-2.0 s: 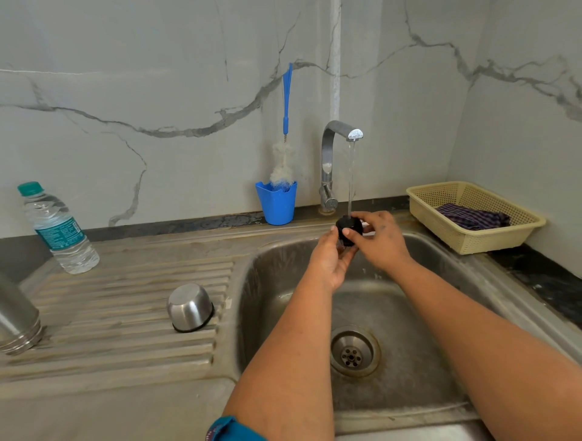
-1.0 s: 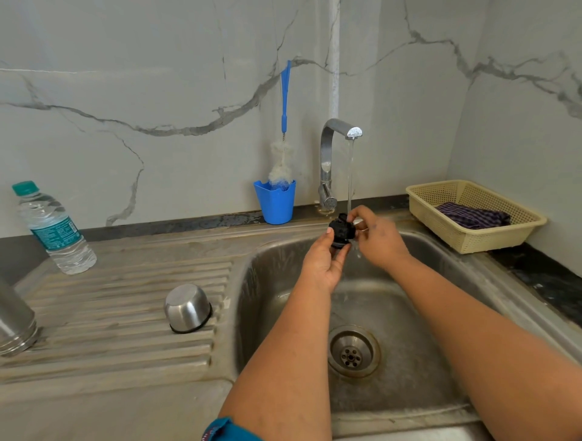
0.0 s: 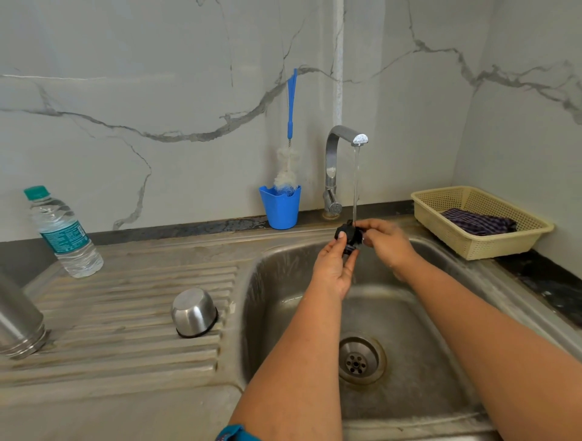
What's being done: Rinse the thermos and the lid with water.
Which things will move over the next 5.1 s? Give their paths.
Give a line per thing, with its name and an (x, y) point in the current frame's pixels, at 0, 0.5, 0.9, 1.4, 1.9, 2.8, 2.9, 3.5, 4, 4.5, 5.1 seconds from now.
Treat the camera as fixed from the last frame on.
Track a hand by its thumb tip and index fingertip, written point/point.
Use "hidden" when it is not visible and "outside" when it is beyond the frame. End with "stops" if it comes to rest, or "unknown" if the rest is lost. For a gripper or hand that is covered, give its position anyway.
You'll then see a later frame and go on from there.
black thermos stopper: (349, 236) (352, 240) (358, 240) (356, 240) (342, 246) (357, 242) (360, 238) (366, 236) (359, 240) (363, 241) (355, 241)
left hand: (342, 237)/(344, 239) (348, 243)/(344, 240) (358, 244)/(349, 235) (352, 238)/(348, 238) (333, 243)/(334, 243) (346, 243)/(351, 243) (349, 242)/(355, 242) (352, 235)/(356, 238) (349, 243)/(351, 234) (350, 244)/(356, 235) (345, 239)/(354, 239)
right hand: (363, 233)/(351, 224) (356, 229)/(352, 244) (362, 225)/(365, 241) (361, 226)/(365, 231) (351, 241)/(345, 237) (359, 239)/(355, 225) (359, 241)/(355, 224) (362, 232)/(360, 219) (369, 228)/(360, 228) (373, 229)/(369, 229) (360, 232)/(352, 221)

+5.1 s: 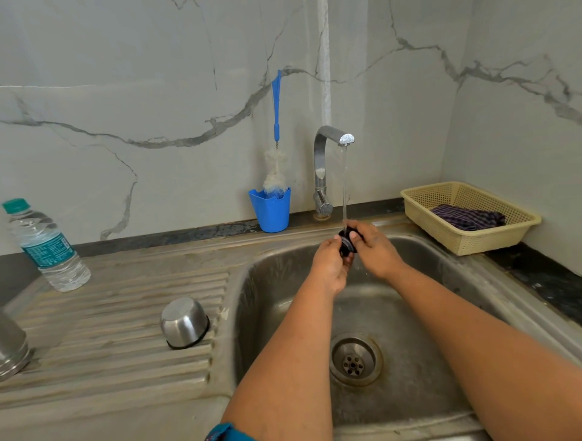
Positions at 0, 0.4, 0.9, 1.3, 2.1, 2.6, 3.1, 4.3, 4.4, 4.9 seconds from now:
black thermos stopper: (347, 241) (354, 247) (351, 245) (346, 251) (337, 257) (335, 263) (340, 230) (94, 332) (91, 334) (85, 336)
steel cup lid: (184, 323) (184, 323) (184, 323) (184, 323) (184, 323) (184, 323) (184, 323) (184, 323) (184, 323) (198, 295)
left hand: (337, 240)/(346, 239) (342, 235)/(344, 242) (336, 243)/(346, 246) (339, 244)/(346, 251) (327, 254)/(339, 254) (338, 254)/(333, 259) (328, 251)/(319, 235) outside/(0, 379) (6, 382)/outside (151, 294)/(144, 288)
right hand: (351, 232)/(344, 222) (356, 226)/(355, 248) (345, 251)/(348, 229) (345, 254)/(340, 234) (338, 209)/(316, 192) (352, 218)/(341, 201) (344, 229)/(335, 234) (72, 355)/(87, 314) (66, 359)/(83, 311) (193, 299)/(206, 269)

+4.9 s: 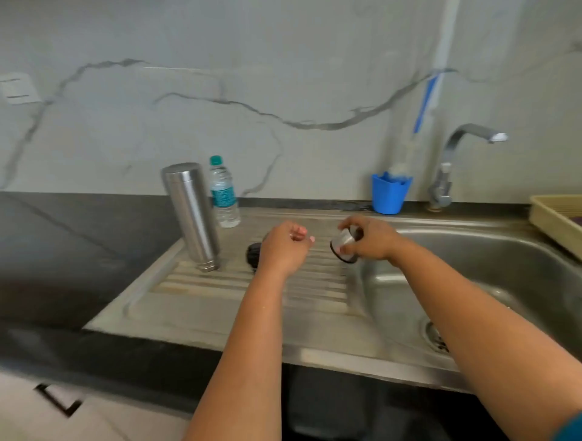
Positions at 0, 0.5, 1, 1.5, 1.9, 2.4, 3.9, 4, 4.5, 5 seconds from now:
steel cup lid: (346, 245) (462, 239) (449, 235) (456, 243) (458, 242) (468, 228) (457, 228) (466, 227) (460, 226) (469, 223)
left hand: (322, 234)/(315, 230) (475, 240)/(450, 234) (462, 237)/(437, 227) (472, 247)/(446, 232) (472, 245)/(446, 230) (461, 229)/(468, 230) (451, 219)/(460, 222) (459, 217)/(466, 223) (444, 225)/(452, 227) (447, 217)/(458, 226)
right hand: (344, 246)/(350, 228) (499, 215)/(491, 214) (447, 188)/(445, 193) (443, 191)/(441, 191) (447, 190)/(442, 187) (465, 218)/(464, 219) (462, 215)/(460, 219) (476, 212)/(466, 225) (470, 211)/(460, 215) (459, 234)/(466, 221)

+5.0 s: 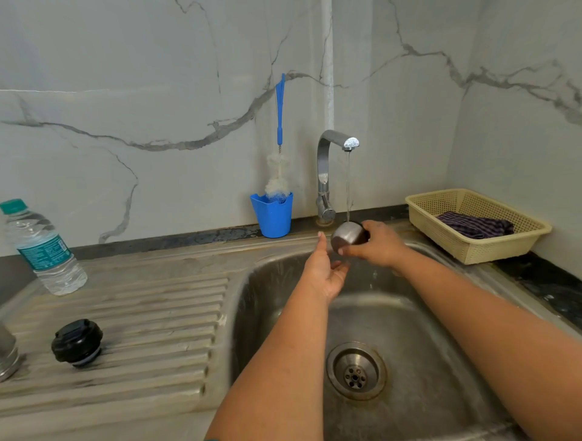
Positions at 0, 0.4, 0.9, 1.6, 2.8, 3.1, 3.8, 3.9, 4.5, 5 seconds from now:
steel cup lid: (349, 237) (337, 235) (348, 241) (348, 244) (348, 247) (343, 251) (347, 246) (344, 247) (345, 246) (347, 250)
left hand: (328, 234)/(342, 241) (325, 233)/(337, 235) (332, 238)/(344, 243) (342, 240)/(345, 250) (340, 244)/(338, 237) (332, 245)/(338, 233) stops
right hand: (342, 252)/(348, 235) (365, 251)/(335, 238) (370, 255)/(347, 243) (354, 260)/(347, 257) (346, 268)/(335, 263) (347, 276)/(330, 266) (350, 269)/(343, 264) (356, 268)/(343, 257) (350, 267)/(337, 258) (353, 268)/(343, 264)

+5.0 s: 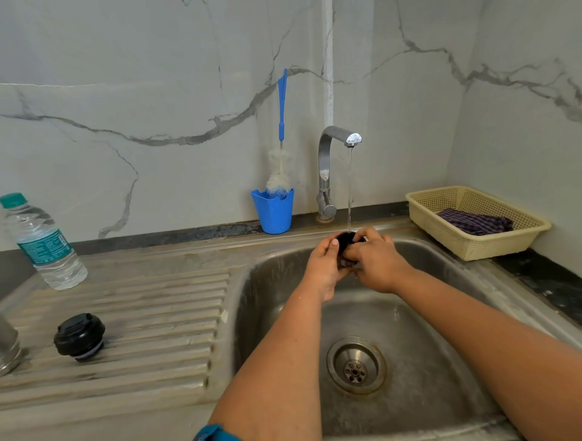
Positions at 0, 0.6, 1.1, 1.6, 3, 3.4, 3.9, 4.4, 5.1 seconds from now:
steel cup lid: (348, 246) (348, 235) (341, 239) (349, 236) (355, 251) (358, 252) (348, 248) (338, 251) (334, 259)
left hand: (337, 242)/(347, 234) (336, 238)/(339, 236) (338, 230)/(332, 232) (345, 239)/(337, 234) (346, 251)/(343, 250) (342, 259)/(350, 251) (342, 237)/(350, 241) (320, 250)/(326, 251) (321, 249)/(326, 254)
right hand: (354, 264)/(344, 260) (355, 231)/(347, 230) (342, 258)/(339, 218) (361, 226)/(354, 230) (353, 272)/(357, 233) (358, 227)/(354, 233) (349, 229)/(348, 231) (353, 206)/(337, 194) (348, 230)/(350, 222)

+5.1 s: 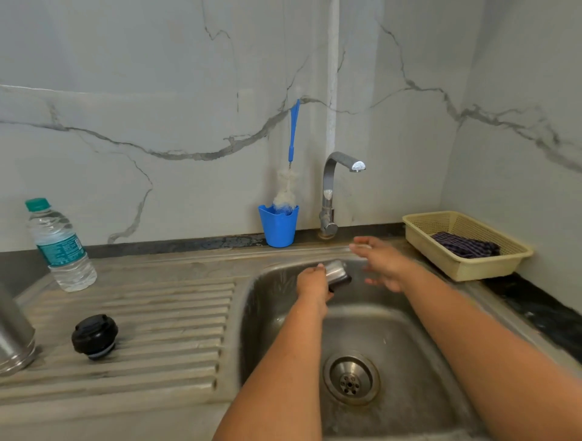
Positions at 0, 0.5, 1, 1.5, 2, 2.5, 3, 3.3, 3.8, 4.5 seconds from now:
steel cup lid: (336, 275) (341, 300) (361, 291) (348, 296) (233, 313) (178, 322) (174, 330) stops
steel thermos body: (11, 332) (11, 332) (11, 332) (11, 332) (11, 332) (11, 332) (11, 332) (11, 332) outside (381, 245)
left hand: (323, 264)/(327, 269) (300, 289)/(312, 298) (305, 340)/(307, 327) (310, 341)/(305, 316) (178, 336)/(176, 326) (49, 370)/(50, 362) outside outside outside (330, 258)/(328, 264)
right hand: (349, 248)/(351, 240) (333, 282)/(332, 292) (349, 279)/(357, 287) (336, 305)/(347, 296) (219, 316)/(226, 294) (161, 342)/(168, 300) (112, 313)/(134, 274) outside/(9, 241) outside/(4, 210) (412, 241)/(407, 247)

